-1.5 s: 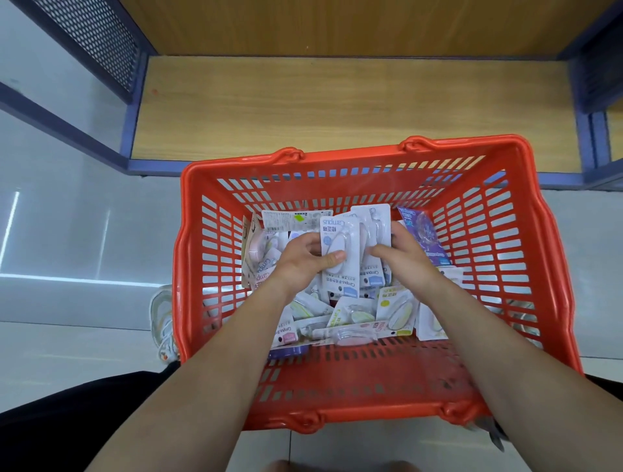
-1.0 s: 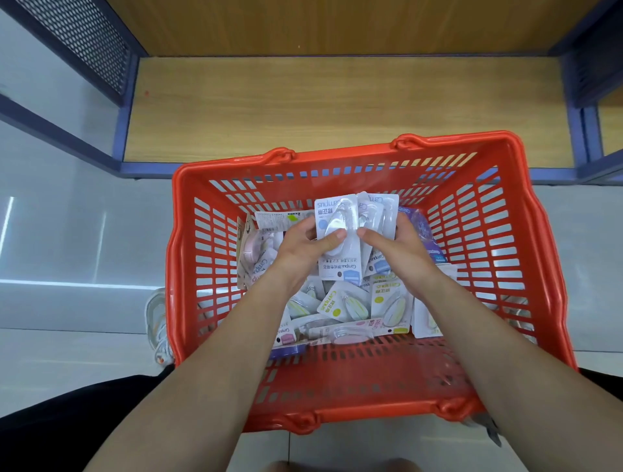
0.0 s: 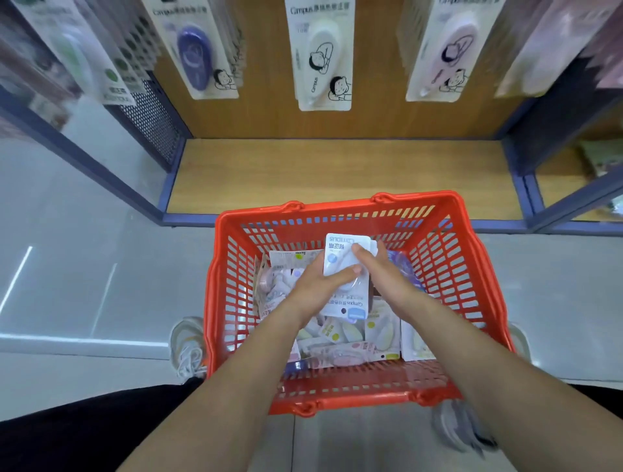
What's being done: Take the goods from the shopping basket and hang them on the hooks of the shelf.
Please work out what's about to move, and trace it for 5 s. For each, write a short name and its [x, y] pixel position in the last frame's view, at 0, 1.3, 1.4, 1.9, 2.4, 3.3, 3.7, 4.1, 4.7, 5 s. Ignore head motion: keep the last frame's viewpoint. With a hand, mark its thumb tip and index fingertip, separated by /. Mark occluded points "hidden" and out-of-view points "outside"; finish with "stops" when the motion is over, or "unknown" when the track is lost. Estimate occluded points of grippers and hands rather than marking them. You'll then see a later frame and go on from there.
white correction tape pack with blue label: [347, 275] [349, 247] [352, 249] [339, 232] [359, 193] outside hidden hidden hidden hidden
white correction tape pack with lilac label and green dot: hidden hidden hidden hidden [306, 197] outside hidden hidden hidden hidden
left hand: [360, 269]/[357, 250] [340, 243]/[314, 205] [347, 245]/[324, 202] [352, 223]/[313, 192] [339, 187]/[314, 165] outside unknown
right hand: [355, 247]/[371, 237] [360, 273]/[365, 236] [365, 282]/[360, 246] [341, 268]/[341, 235] [350, 217]/[352, 191] outside unknown

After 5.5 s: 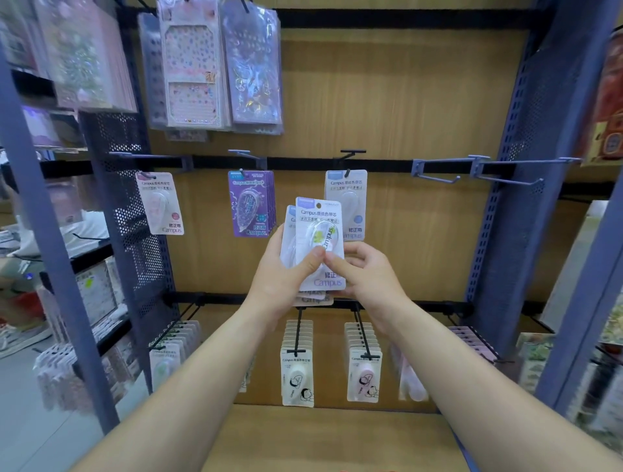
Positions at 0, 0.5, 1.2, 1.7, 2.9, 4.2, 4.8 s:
white correction tape pack with lilac label and green dot: [319, 243] [316, 244] [255, 372] [297, 407] [451, 216] [442, 208] [442, 208]
white correction tape pack with blue label: [288, 236] [267, 257] [188, 395] [248, 426] [386, 257] [367, 208] [352, 197]
white correction tape pack with blue label: hidden hidden hidden hidden hidden [320, 243] [296, 221]
left hand: [325, 245]/[315, 224] [282, 254]/[276, 233] [201, 392]/[196, 367] [258, 423]/[248, 398] [382, 257]/[364, 243] [317, 241]/[309, 223] [293, 220]/[283, 208]
right hand: [322, 252]/[328, 250] [316, 255]/[321, 252] [254, 384]/[263, 372] [296, 421]/[302, 409] [460, 215]/[458, 207] [366, 208]/[374, 204] [358, 195]/[363, 190]

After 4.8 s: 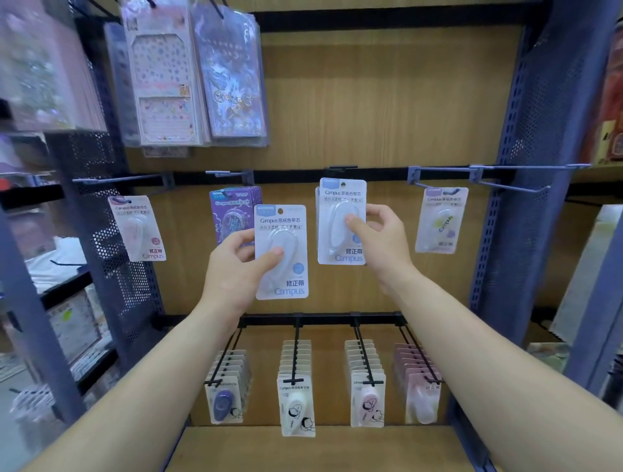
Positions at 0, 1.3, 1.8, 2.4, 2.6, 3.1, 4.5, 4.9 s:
white correction tape pack with blue label: [343, 221] [358, 236] [358, 236] hidden hidden hidden hidden hidden
white correction tape pack with blue label: [281, 251] [333, 219] [337, 221] [339, 231] stops
left hand: [280, 246]/[268, 232] [329, 216]/[318, 199] [330, 209]/[317, 204] [301, 418]/[290, 378] outside outside outside outside
right hand: [350, 213]/[355, 207] [363, 244]/[373, 232] [364, 255]/[370, 249] [357, 383]/[360, 359] outside/[358, 464] outside outside outside

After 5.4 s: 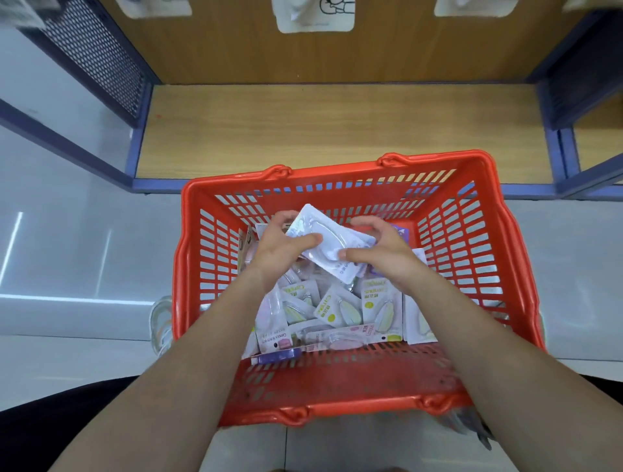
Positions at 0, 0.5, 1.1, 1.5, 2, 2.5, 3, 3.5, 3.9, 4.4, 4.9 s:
white correction tape pack with blue label: [328, 243] [372, 261] [420, 290] [414, 272] [453, 266] hidden hidden hidden hidden hidden hidden
white correction tape pack with lilac label and green dot: [362, 240] [395, 246] [431, 253] [418, 226] [392, 224] hidden hidden hidden hidden hidden hidden
purple correction tape pack: [402, 235] [399, 241] [394, 249] [363, 256] [336, 241] hidden hidden hidden hidden hidden hidden
left hand: [319, 238]/[305, 219] [371, 279]/[359, 263] [388, 260]/[378, 248] [349, 260]/[352, 247] [362, 227]/[361, 183] unknown
right hand: [339, 255]/[349, 225] [370, 257]/[376, 246] [417, 280]/[421, 266] [411, 269]/[417, 249] [453, 267]/[428, 203] unknown

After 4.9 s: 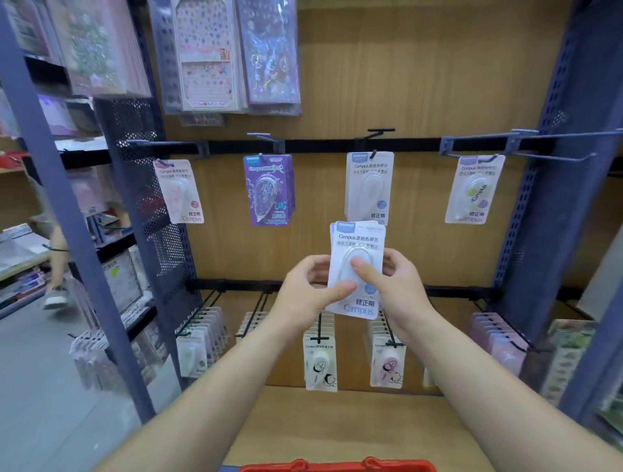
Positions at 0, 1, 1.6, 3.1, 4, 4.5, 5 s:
white correction tape pack with blue label: [355, 270] [378, 185] [378, 186] [373, 193] stops
white correction tape pack with lilac label and green dot: [336, 232] [503, 188] [503, 191] [480, 202] stops
left hand: [355, 284]/[339, 264] [381, 185]/[372, 180] [381, 185]/[372, 181] [358, 350]/[338, 331] outside outside outside
right hand: [352, 260]/[361, 251] [512, 188]/[513, 176] [511, 189]/[517, 178] [433, 330]/[440, 322] outside outside outside

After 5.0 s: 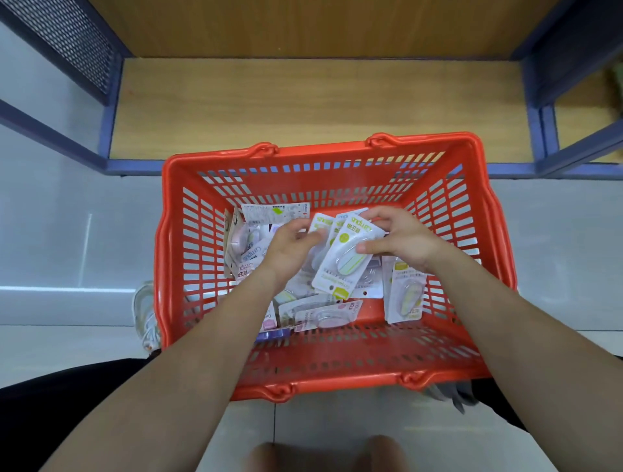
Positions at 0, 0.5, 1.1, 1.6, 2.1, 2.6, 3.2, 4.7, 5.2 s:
white correction tape pack with yellow-green label: [348, 257] [342, 258] [344, 252] [354, 262] [483, 265] hidden hidden hidden hidden
white correction tape pack with yellow-green label: [319, 241] [326, 244] [330, 233] [342, 232] [340, 165] hidden hidden hidden hidden
left hand: [324, 230]/[324, 232] [347, 265]/[336, 241] [344, 255]/[326, 231] [343, 263]/[333, 222] [440, 236]/[400, 7] unknown
right hand: [358, 253]/[358, 227] [346, 257]/[340, 222] [349, 253]/[348, 223] [363, 276]/[353, 231] [453, 310]/[419, 195] unknown

